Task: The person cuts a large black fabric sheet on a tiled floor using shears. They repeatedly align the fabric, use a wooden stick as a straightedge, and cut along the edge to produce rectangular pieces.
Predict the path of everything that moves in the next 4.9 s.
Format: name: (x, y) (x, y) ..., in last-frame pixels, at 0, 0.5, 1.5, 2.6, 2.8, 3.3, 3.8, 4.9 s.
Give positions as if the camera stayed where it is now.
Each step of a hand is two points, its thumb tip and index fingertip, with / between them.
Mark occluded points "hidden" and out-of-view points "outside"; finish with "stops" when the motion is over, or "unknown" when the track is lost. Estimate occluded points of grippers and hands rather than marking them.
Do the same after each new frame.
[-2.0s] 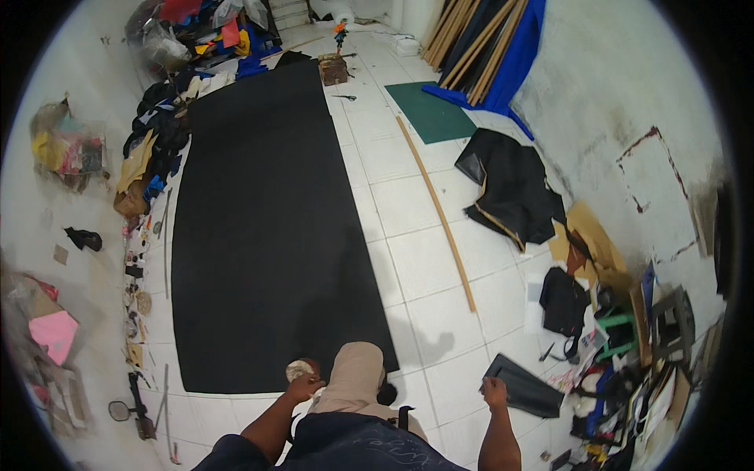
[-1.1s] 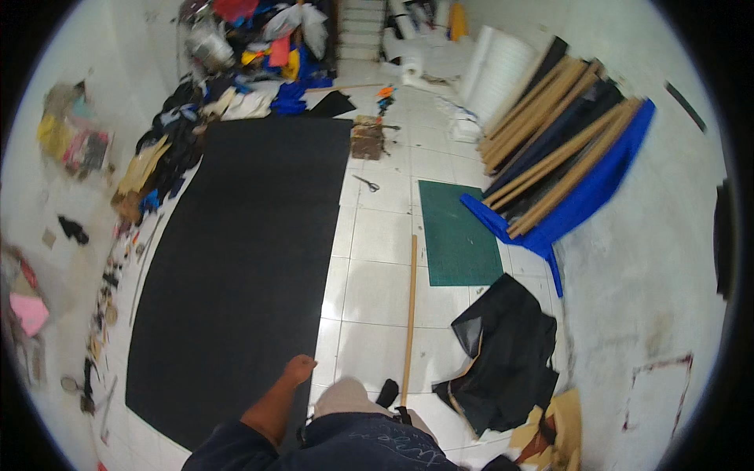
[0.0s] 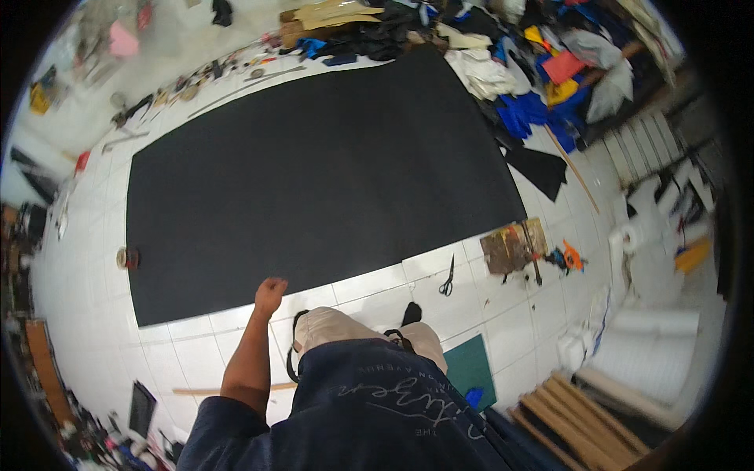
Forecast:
large black fabric sheet: (330, 177) (330, 177) (330, 177) (396, 213) (387, 200) (378, 198) (363, 204) (368, 222)
left hand: (285, 285)/(281, 285) (338, 386)/(334, 390) (323, 360)/(318, 362) (328, 282)/(315, 282) (307, 277)/(295, 287) (310, 279)/(297, 287) stops
right hand: (439, 371)/(437, 370) (478, 289)/(475, 289) unknown

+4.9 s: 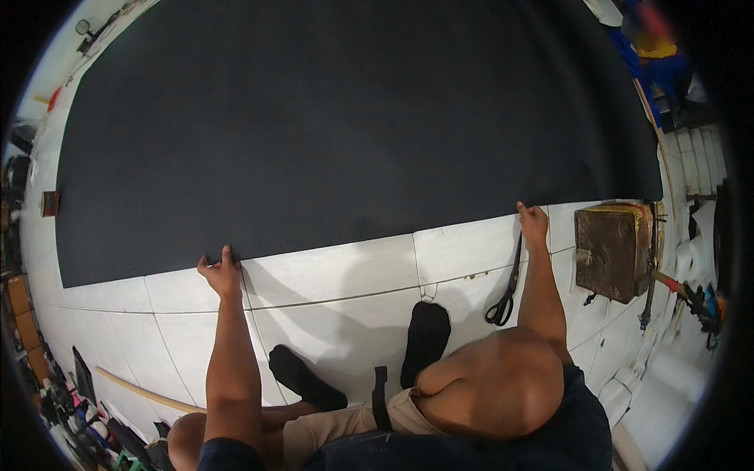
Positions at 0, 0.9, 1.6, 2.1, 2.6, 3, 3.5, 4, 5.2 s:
large black fabric sheet: (342, 118) (290, 66) (185, 109) stops
long wooden stick: (165, 400) (165, 400) (188, 402) (117, 339) (153, 202) (145, 208) (201, 114) (397, 57) (168, 306)
left hand: (228, 246)/(207, 254) (299, 256)/(277, 224) (267, 401)/(261, 422) (166, 343)/(170, 346) (191, 215)/(191, 225) (194, 226)/(174, 221) unknown
right hand: (519, 202)/(523, 215) (385, 245)/(382, 215) (420, 255)/(417, 215) (411, 266)/(407, 215) (394, 269)/(412, 218) (256, 258)/(250, 218) (315, 179)/(310, 153) (445, 181)/(462, 155) (257, 297)/(237, 292)

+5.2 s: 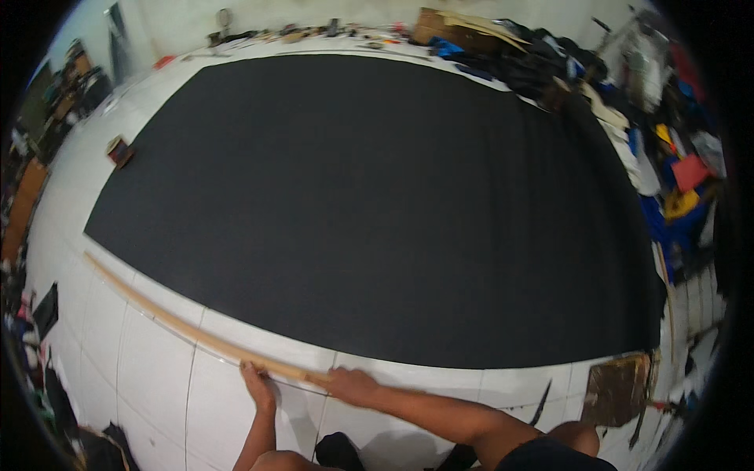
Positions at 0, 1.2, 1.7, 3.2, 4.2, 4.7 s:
large black fabric sheet: (383, 200) (383, 200) (524, 263) (517, 282) (526, 256) (522, 243)
long wooden stick: (218, 345) (237, 382) stops
black-handled shears: (541, 405) (535, 422) (489, 413) (483, 392) (502, 339) (513, 296)
left hand: (260, 358)/(254, 353) (462, 378)/(476, 358) (468, 373)/(473, 365) (476, 372)/(477, 369) (461, 388)/(471, 371) (463, 394)/(472, 375)
right hand: (335, 384)/(314, 372) (506, 448)/(514, 444) (475, 445)/(476, 442) (464, 415)/(463, 423) (481, 356)/(480, 370) (492, 310)/(489, 328)

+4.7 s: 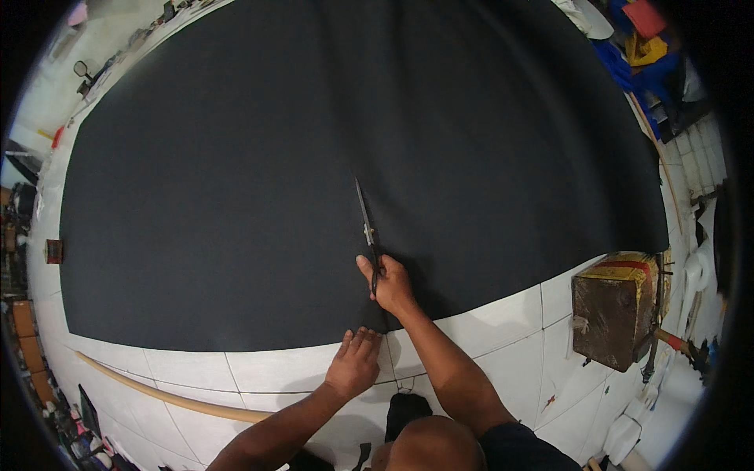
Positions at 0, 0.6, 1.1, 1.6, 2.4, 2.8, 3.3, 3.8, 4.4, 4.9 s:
large black fabric sheet: (342, 159) (335, 152) (322, 145) (331, 154) stops
black-handled shears: (369, 234) (352, 168) (343, 123) (341, 94) (339, 105) (329, 55) (323, 20) (321, 23) (317, 9) outside
left hand: (373, 360)/(377, 335) (373, 368)/(376, 340) (374, 368)/(376, 341) (360, 296)/(355, 272) (335, 180)/(307, 157) (338, 191)/(310, 169) (340, 195)/(312, 174) (302, 48)/(286, 39) (305, 47)/(287, 40) (306, 54)/(288, 47)
right hand: (359, 255)/(372, 276) (343, 187)/(358, 212) (330, 139)/(345, 162) (329, 113)/(341, 135) (332, 127)/(341, 145) (323, 78)/(334, 95) (319, 43)/(330, 59) (316, 45)/(325, 60) (315, 24)/(323, 36) (309, 9)/(318, 21)

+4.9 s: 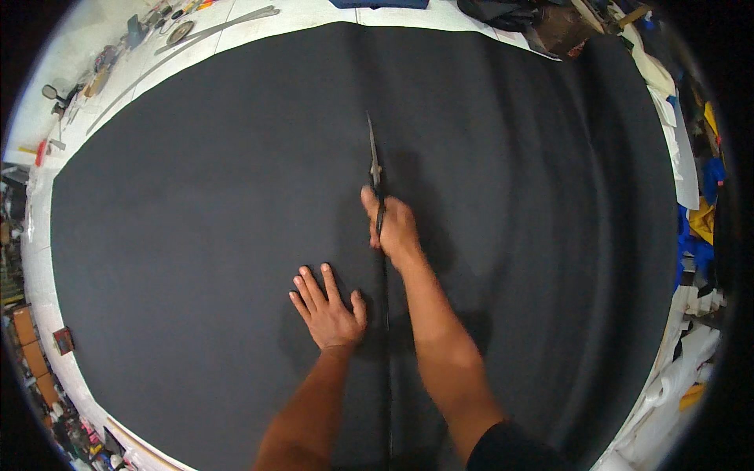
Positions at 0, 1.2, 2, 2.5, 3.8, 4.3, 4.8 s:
large black fabric sheet: (353, 235) (353, 235) (353, 235) (353, 235) (353, 235) (582, 435) hidden
black-handled shears: (376, 173) (374, 39) (460, 393) (457, 440) outside stops
left hand: (353, 292)/(322, 266) (361, 300)/(331, 273) (349, 278)/(318, 252) (299, 466)/(293, 453) outside outside unknown
right hand: (365, 190)/(377, 220) (364, 50)/(369, 74) (438, 402)/(466, 394) (445, 433)/(461, 422) outside/(410, 466) outside unknown

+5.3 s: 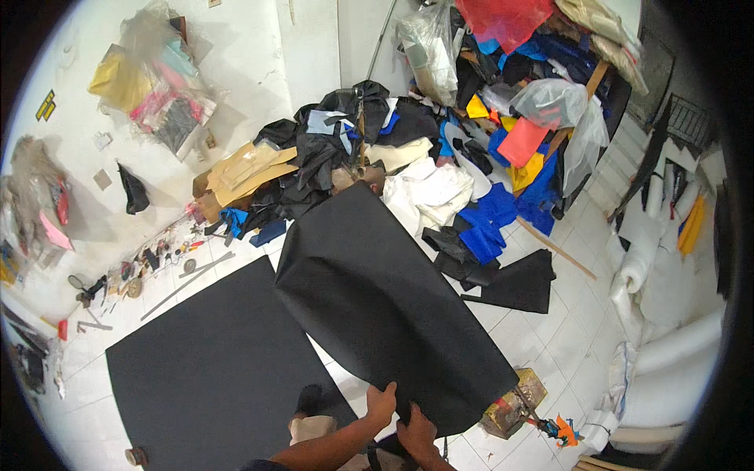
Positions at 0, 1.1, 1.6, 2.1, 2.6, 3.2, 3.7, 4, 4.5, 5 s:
large black fabric sheet: (389, 306) (336, 357) (274, 386) (231, 400) (198, 415) (163, 431) (172, 436) (198, 432) (219, 422) (245, 417)
left hand: (394, 383)/(389, 379) (174, 350)/(176, 343) (135, 377)/(139, 379) (106, 386)/(109, 388) (78, 379)/(81, 379) (62, 389)/(65, 387) (67, 402)/(72, 401) (95, 407)/(100, 411) (125, 408)/(131, 412) (129, 406)/(131, 410)
right hand: (397, 425)/(417, 403) outside outside outside outside unknown

